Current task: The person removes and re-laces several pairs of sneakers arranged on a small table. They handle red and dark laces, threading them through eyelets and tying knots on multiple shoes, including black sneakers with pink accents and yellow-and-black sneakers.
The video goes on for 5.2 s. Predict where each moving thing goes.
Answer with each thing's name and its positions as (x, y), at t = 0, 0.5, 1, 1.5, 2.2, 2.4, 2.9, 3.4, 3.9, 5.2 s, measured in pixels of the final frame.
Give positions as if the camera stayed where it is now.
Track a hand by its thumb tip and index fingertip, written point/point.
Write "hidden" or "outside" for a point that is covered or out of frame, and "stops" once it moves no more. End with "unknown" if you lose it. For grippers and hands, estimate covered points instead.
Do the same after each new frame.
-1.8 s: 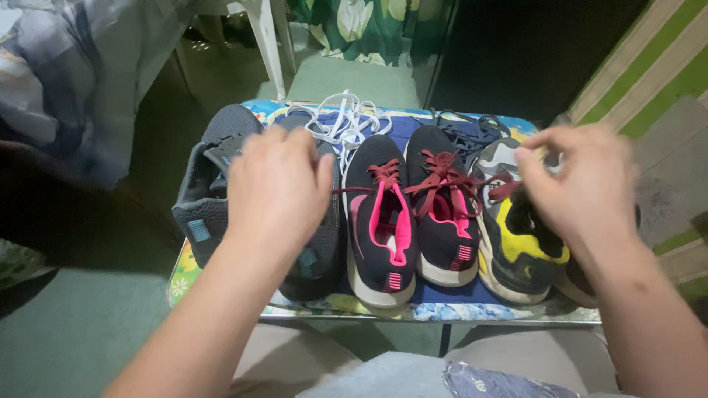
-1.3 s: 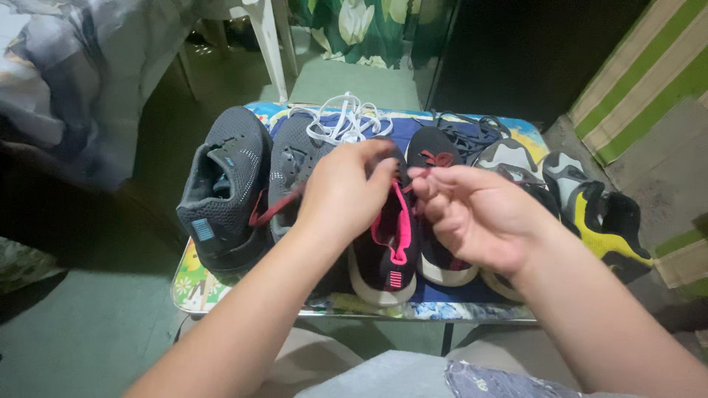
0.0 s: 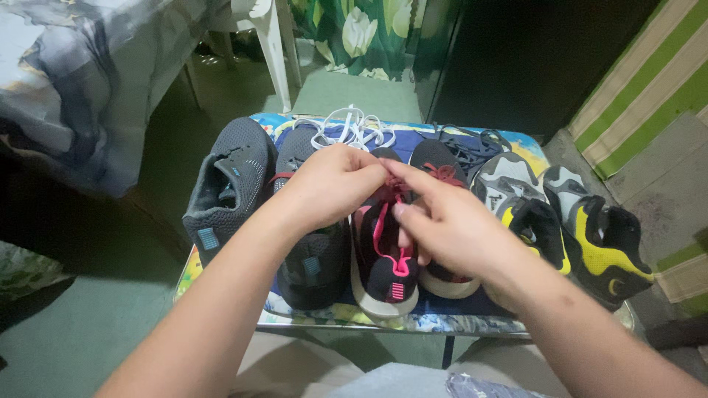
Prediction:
dark red shoelace: (393, 184) (394, 190) (391, 193) (395, 194) (394, 194) (395, 196) (397, 194) (397, 192) (404, 178) (407, 192)
left hand: (382, 174)/(383, 195) (285, 159)/(285, 160) (261, 149)/(242, 130) (376, 191)/(369, 185) (357, 188)/(356, 174) (358, 190)/(358, 179) (397, 162)/(378, 190) (384, 148)/(395, 165) (401, 177)/(411, 176) (399, 185)/(397, 192)
right hand: (396, 213)/(383, 169) (543, 141)/(556, 174) (565, 165)/(601, 170) (413, 199)/(417, 196) (427, 204)/(435, 201) (428, 203)/(435, 202) (435, 184)/(444, 193) (448, 135)/(429, 155) (415, 166)/(403, 164) (423, 196)/(419, 195)

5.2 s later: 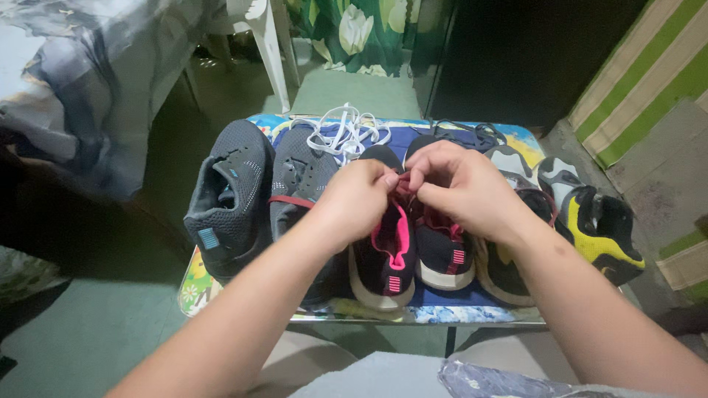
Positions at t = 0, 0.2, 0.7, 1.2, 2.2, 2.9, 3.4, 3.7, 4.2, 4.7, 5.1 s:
dark red shoelace: (403, 186) (404, 180) (387, 181) (387, 180) (397, 183) (393, 190) (399, 181) (390, 183) (393, 169) stops
black and pink sneaker: (385, 234) (385, 234) (385, 234) (385, 234) (385, 234) (385, 234) (385, 234) (385, 234) (385, 234) (377, 220) (381, 213)
left hand: (394, 179)/(393, 186) (398, 175)/(406, 191) (340, 174)/(339, 174) (350, 178)/(351, 162) (393, 176)/(396, 170) (386, 174)/(383, 174) (395, 181)/(391, 184) (360, 184)/(353, 182) (336, 158)/(322, 132) (411, 214)/(413, 176) (397, 200)/(406, 163)
right hand: (418, 189)/(414, 188) (420, 188)/(421, 191) (444, 193)/(446, 200) (441, 179)/(453, 180) (408, 168)/(399, 164) (404, 177)/(403, 169) (412, 185)/(414, 184) (437, 198)/(453, 201) (469, 182)/(490, 152) (413, 238)/(420, 182) (422, 230)/(425, 188)

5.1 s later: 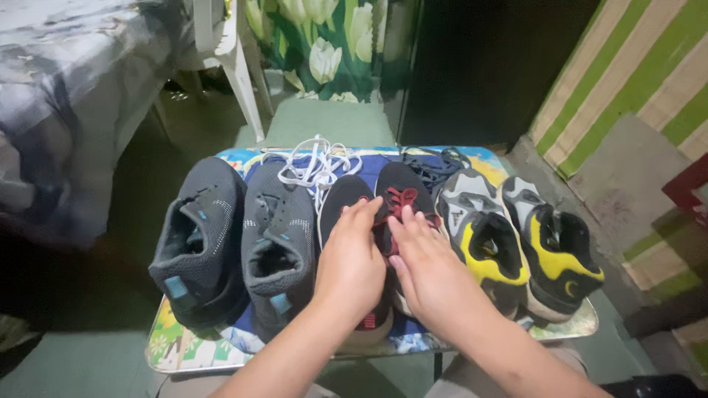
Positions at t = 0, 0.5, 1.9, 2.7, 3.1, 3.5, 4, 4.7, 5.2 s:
black and pink sneaker: (352, 250) (348, 251) (381, 253) stops
dark grey shoelace: (434, 167) (434, 167) (446, 199) (450, 222) (467, 188) (470, 150) (393, 162) (476, 175) (474, 214)
left hand: (368, 232)/(374, 195) (358, 220)/(374, 189) (326, 151)/(339, 154) (414, 161)/(408, 169) (449, 185)/(444, 188) (349, 114)/(351, 123) (182, 104)/(189, 110) (436, 172)/(432, 168) (479, 185)/(469, 175)
right hand: (396, 260)/(395, 218) (465, 234)/(461, 212) (486, 210)/(476, 212) (495, 192)/(491, 211) (495, 198)/(474, 198) (580, 180)/(562, 190) (530, 199)/(530, 212) (538, 187)/(515, 186) (490, 206)/(470, 210)

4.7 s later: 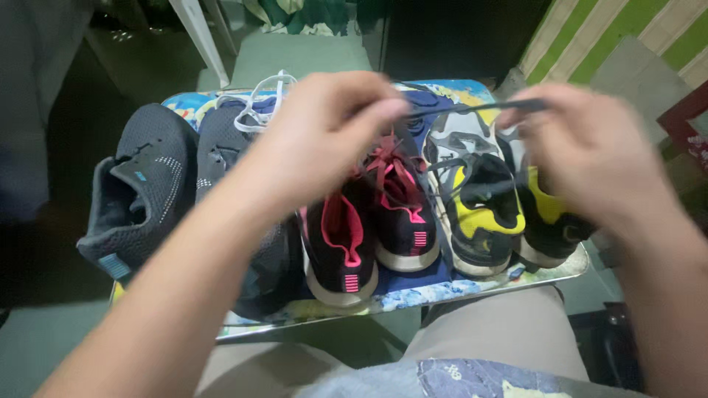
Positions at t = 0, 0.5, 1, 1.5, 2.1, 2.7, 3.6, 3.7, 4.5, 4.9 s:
dark grey shoelace: (459, 109) (456, 158) (426, 169) (489, 114) (509, 138) (547, 146) (493, 143) (497, 141) (485, 137) (479, 145)
left hand: (408, 106)/(404, 102) (462, 121)/(451, 109) (379, 133)/(379, 130) (468, 100)/(468, 91) (429, 167)/(430, 160) (485, 161)/(492, 126) (453, 168)/(460, 150) (453, 168)/(461, 145) (478, 143)/(467, 141) (466, 145)/(452, 145)
right hand: (532, 122)/(505, 123) (476, 148)/(454, 155) (473, 212)/(484, 223) (546, 149)/(554, 72) (562, 91)/(531, 106) (629, 73)/(614, 70) (516, 104)/(503, 101) (513, 108)/(509, 113) (487, 143)/(486, 133) (491, 140)/(490, 132)

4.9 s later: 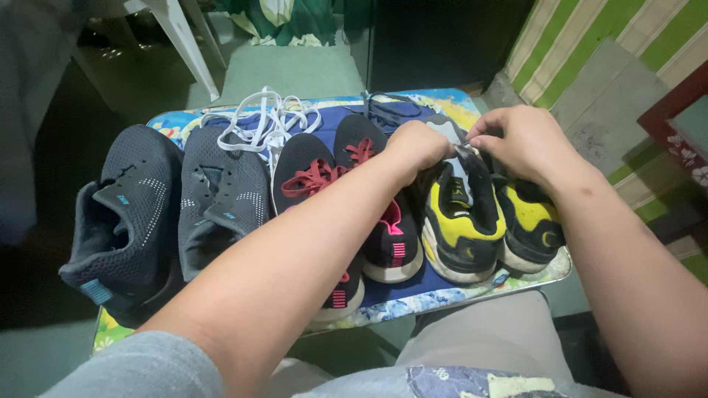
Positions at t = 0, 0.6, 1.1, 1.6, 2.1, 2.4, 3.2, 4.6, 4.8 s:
dark grey shoelace: (464, 149) (463, 149) (459, 152) (458, 153) (458, 138) (463, 153) (462, 139) (440, 151) (435, 146)
left hand: (451, 150)/(438, 150) (459, 161)/(449, 156) (453, 159)/(446, 152) (451, 159)/(437, 151) (450, 148)/(453, 136) (457, 145)/(446, 141) (452, 142)/(423, 132) (435, 147)/(420, 154) (431, 141)/(426, 149)
right hand: (475, 144)/(474, 137) (474, 142)/(475, 136) (470, 146)/(469, 142) (465, 150)/(464, 142) (460, 156)/(458, 140) (472, 159)/(469, 150) (469, 113)/(461, 109) (451, 153)/(453, 150) (449, 150)/(451, 145)

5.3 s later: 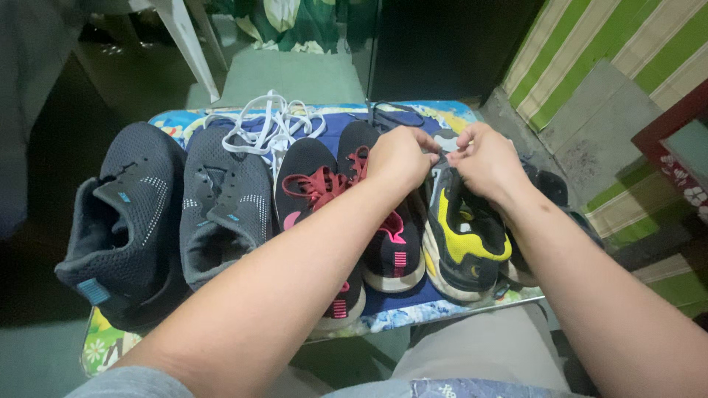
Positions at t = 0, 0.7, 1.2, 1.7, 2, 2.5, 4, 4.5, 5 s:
dark grey shoelace: (442, 161) (409, 129) (448, 149) (498, 136) (520, 147) (473, 159) (470, 153) (460, 162) (440, 156)
left hand: (438, 157)/(433, 147) outside (437, 119)/(429, 124) (419, 123)/(413, 126) (374, 110)/(375, 118) (467, 129)/(458, 134) (469, 130)/(460, 128) (457, 131)/(451, 129) (462, 134)/(429, 123)
right hand: (451, 160)/(461, 150) (474, 179)/(483, 144) (472, 131)/(487, 142) (587, 120)/(583, 158) (655, 150)/(625, 179) (487, 160)/(488, 177) (485, 158)/(480, 151) (494, 153)/(490, 138) (469, 148)/(461, 136)

